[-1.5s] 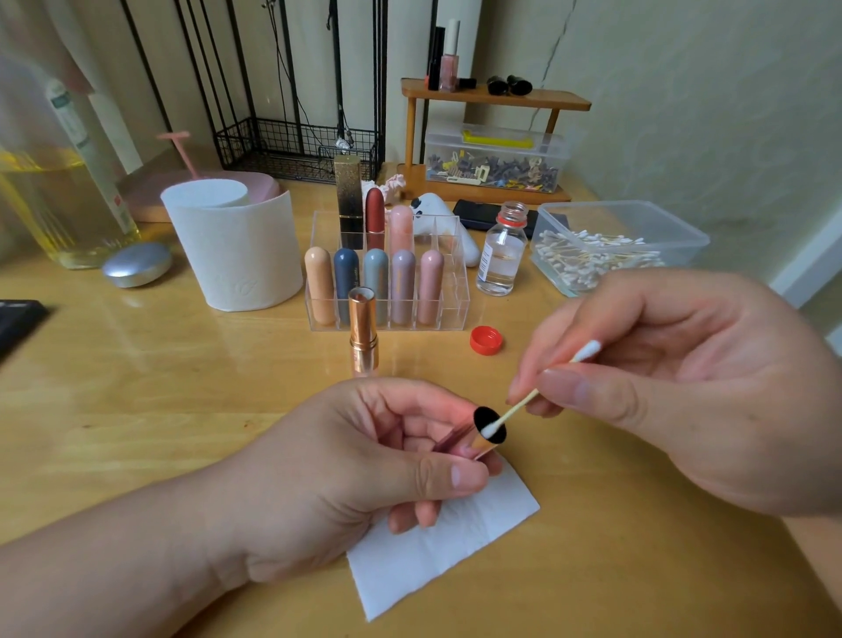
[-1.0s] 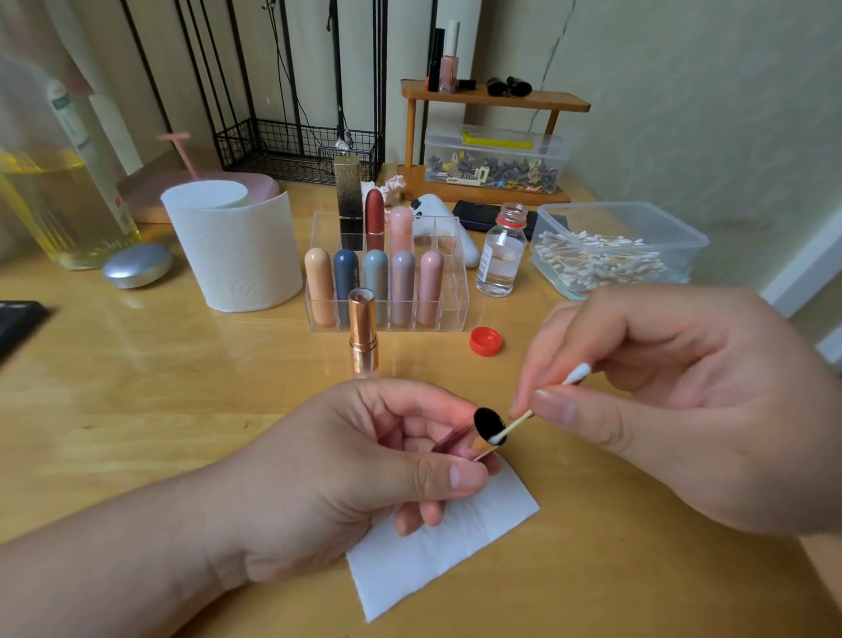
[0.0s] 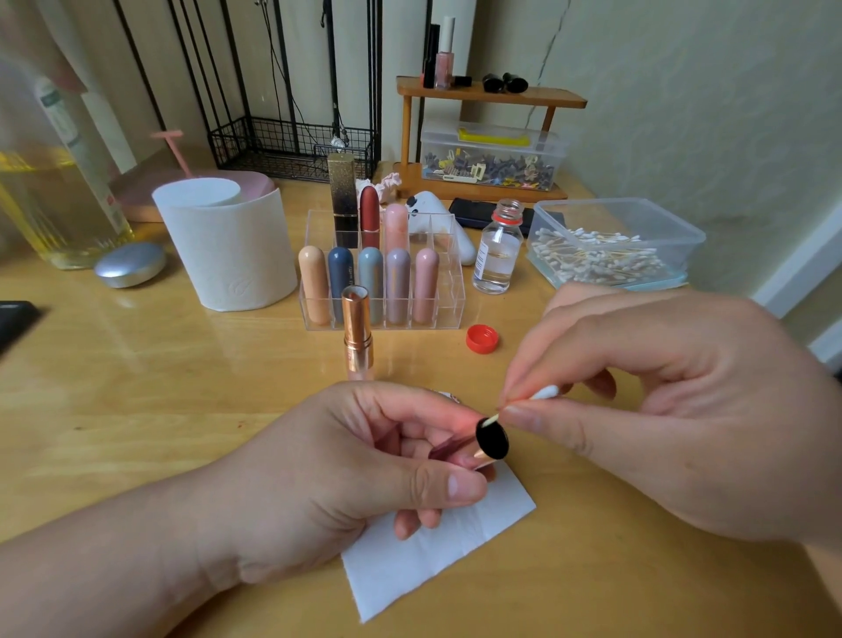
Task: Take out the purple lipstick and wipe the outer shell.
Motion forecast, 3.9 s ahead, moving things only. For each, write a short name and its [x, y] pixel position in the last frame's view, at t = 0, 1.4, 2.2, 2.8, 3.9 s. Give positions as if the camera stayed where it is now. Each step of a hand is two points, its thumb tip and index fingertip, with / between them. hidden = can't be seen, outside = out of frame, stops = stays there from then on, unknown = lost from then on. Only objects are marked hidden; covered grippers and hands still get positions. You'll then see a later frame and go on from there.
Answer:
gold and purple lipstick cap: [466, 447] [469, 445] [446, 417] [449, 429] [445, 477]
cotton swab: [514, 408] [537, 402] [516, 347] [501, 344] [501, 345]
white tissue sheet: [437, 541] [437, 541] [437, 541] [437, 541] [535, 453]
left hand: [485, 503]/[503, 454] [480, 496]/[498, 448] [461, 464]/[465, 444] [462, 436]/[471, 450] [472, 523]/[479, 472]
right hand: [508, 413]/[516, 411] [541, 387]/[574, 394] [516, 360]/[528, 369] [500, 355]/[531, 355] [546, 419]/[532, 386]

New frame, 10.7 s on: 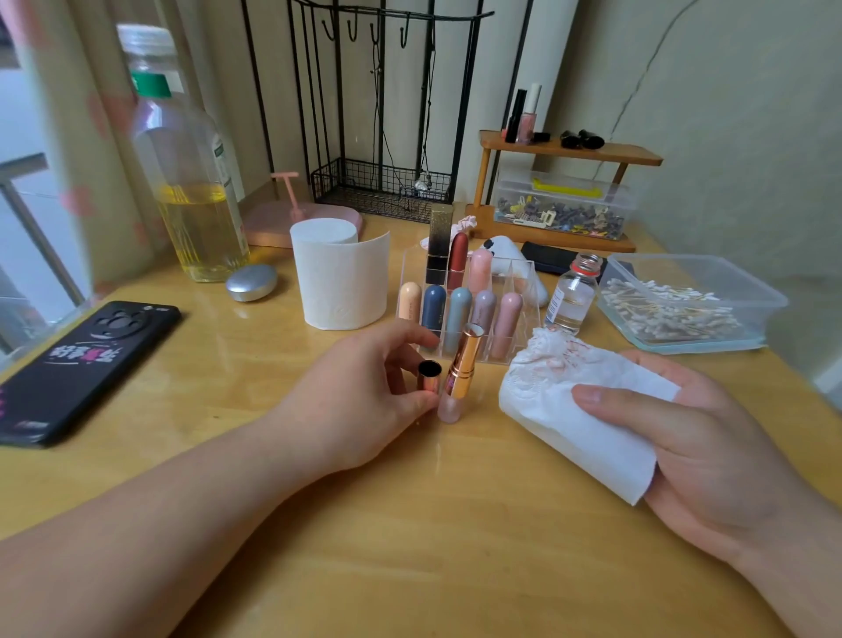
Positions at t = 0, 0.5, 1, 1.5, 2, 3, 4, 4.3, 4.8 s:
rose-gold lipstick tube with frosted base: [460, 374] [453, 368] [455, 333] [512, 409] [537, 433] [535, 426] [538, 433] [536, 431] [546, 447]
white tissue sheet: [579, 413] [578, 414] [595, 406] [548, 415] [600, 487] [594, 495] [586, 476] [580, 465] [585, 494]
left hand: [443, 396]/[443, 343] [470, 418]/[460, 359] [487, 371]/[455, 365] [528, 417]/[524, 454] [545, 437]/[557, 504] [554, 469]/[532, 488] [552, 447]/[552, 488] [548, 435]/[555, 500] [555, 455]/[546, 533]
right hand: [584, 400]/[559, 369] [581, 402]/[557, 375] [591, 387]/[573, 349] [527, 440]/[532, 434] [556, 420]/[537, 414] [559, 439]/[544, 428] [582, 428]/[552, 392] [588, 427]/[568, 417] [556, 427]/[529, 442]

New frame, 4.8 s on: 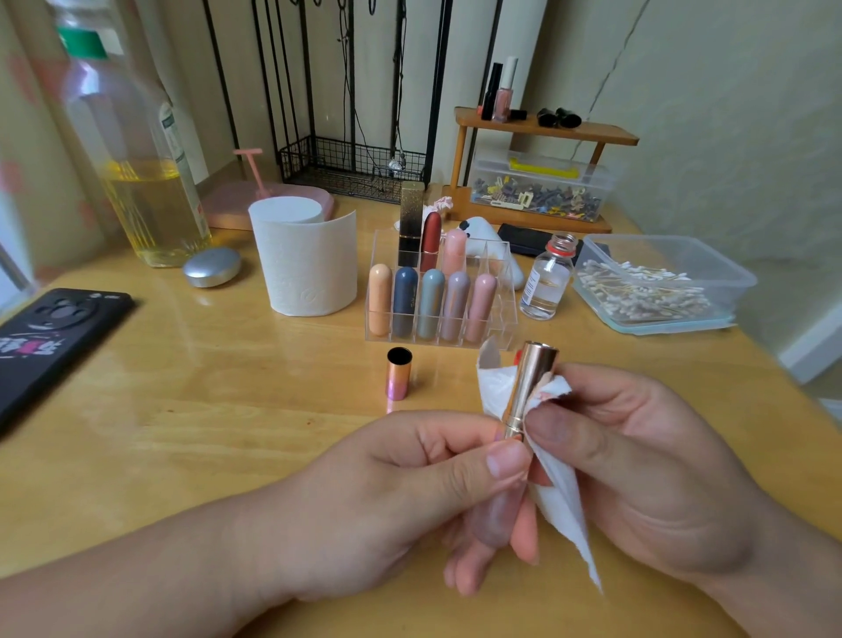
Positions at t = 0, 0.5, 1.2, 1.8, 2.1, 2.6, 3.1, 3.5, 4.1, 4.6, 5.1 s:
rose-gold lipstick tube with frosted base: [514, 434] [531, 390] [526, 444] [523, 431] [525, 445] [540, 446] [537, 435] [527, 428] [528, 421] [531, 416] [543, 444]
white tissue sheet: [555, 480] [531, 485] [563, 489] [556, 481] [566, 495] [586, 497] [578, 485] [562, 481] [565, 460] [567, 461] [584, 483]
left hand: [525, 441]/[517, 521] [528, 498]/[517, 485] [526, 470]/[534, 515] [541, 501]/[522, 501] [527, 473]/[548, 535] [541, 465]/[572, 525] [553, 483]/[573, 517] [554, 537]/[498, 494] [547, 510]/[485, 482] [521, 442]/[547, 489] [535, 478]/[561, 534]
right hand: [526, 412]/[500, 428] [514, 421]/[487, 422] [530, 423]/[505, 437] [531, 417]/[496, 433] [525, 422]/[495, 451] [548, 422]/[508, 447] [552, 423]/[510, 445] [569, 420]/[529, 437] [579, 395]/[547, 423] [593, 399]/[577, 432] [580, 412]/[571, 453]

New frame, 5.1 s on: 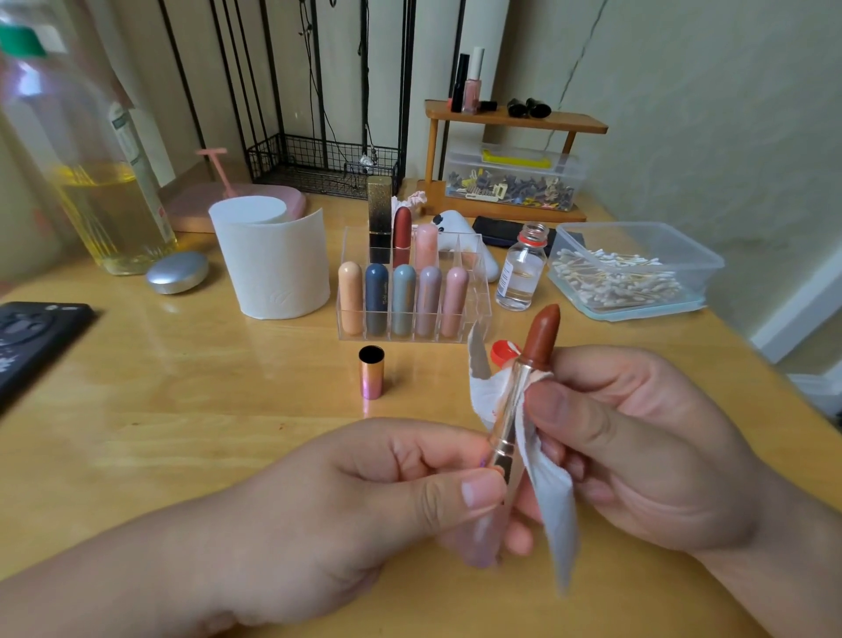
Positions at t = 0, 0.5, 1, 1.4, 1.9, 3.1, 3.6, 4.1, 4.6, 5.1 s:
rose-gold lipstick tube with frosted base: [507, 437] [493, 431] [495, 437] [493, 446] [489, 447] [499, 438] [512, 442] [506, 438] [518, 443] [529, 448]
white tissue sheet: [546, 474] [533, 477] [533, 476] [530, 481] [527, 482] [535, 482] [543, 480] [533, 487] [532, 487] [539, 482]
left hand: [502, 471]/[527, 526] [499, 474]/[501, 484] [500, 500]/[503, 488] [519, 556]/[462, 488] [518, 552]/[459, 486] [497, 481]/[504, 516] [506, 477]/[530, 504] [507, 497]/[519, 513] [504, 491]/[498, 566] [516, 469]/[521, 555]
right hand: [538, 402]/[536, 443] [526, 417]/[500, 436] [533, 421]/[513, 440] [539, 427]/[513, 447] [531, 429]/[512, 447] [530, 429]/[505, 429] [546, 436]/[527, 433] [531, 457]/[516, 449] [538, 459]/[514, 440] [532, 499]/[531, 443]

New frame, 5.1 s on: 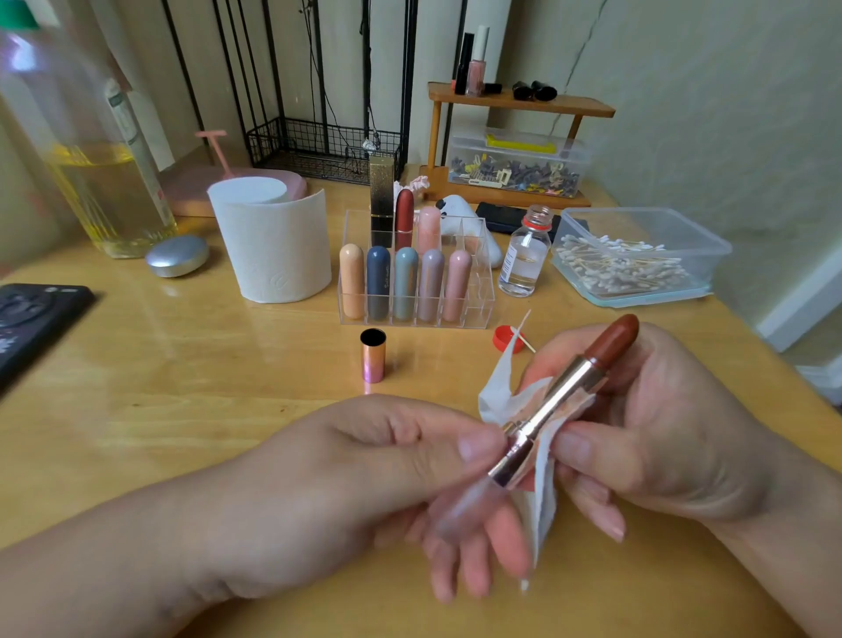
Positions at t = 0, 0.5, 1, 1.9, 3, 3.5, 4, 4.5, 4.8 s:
gold and purple lipstick cap: [372, 355] [372, 355] [372, 355] [372, 355] [372, 355] [372, 355] [372, 355] [371, 333] [387, 303]
rose-gold lipstick tube with frosted base: [533, 426] [508, 435] [505, 411] [495, 421] [504, 381] [505, 382] [488, 391] [473, 397] [474, 358]
white tissue sheet: [542, 460] [521, 459] [528, 449] [514, 454] [491, 433] [491, 444] [487, 439] [464, 424] [506, 451]
left hand: [520, 447]/[524, 531] [520, 539]/[476, 487] [526, 474]/[517, 490] [514, 484]/[504, 449] [488, 435]/[491, 428] [493, 456]/[503, 435] [353, 315]/[340, 295] [393, 346]/[388, 345] [386, 300]/[379, 353]
right hand: [535, 477]/[534, 422] [516, 467]/[514, 426] [532, 401]/[525, 407] [510, 412]/[512, 418] [513, 412]/[493, 404] [503, 405]/[492, 406] [473, 408]/[473, 398] [458, 456]/[484, 452] [485, 420]/[516, 435]

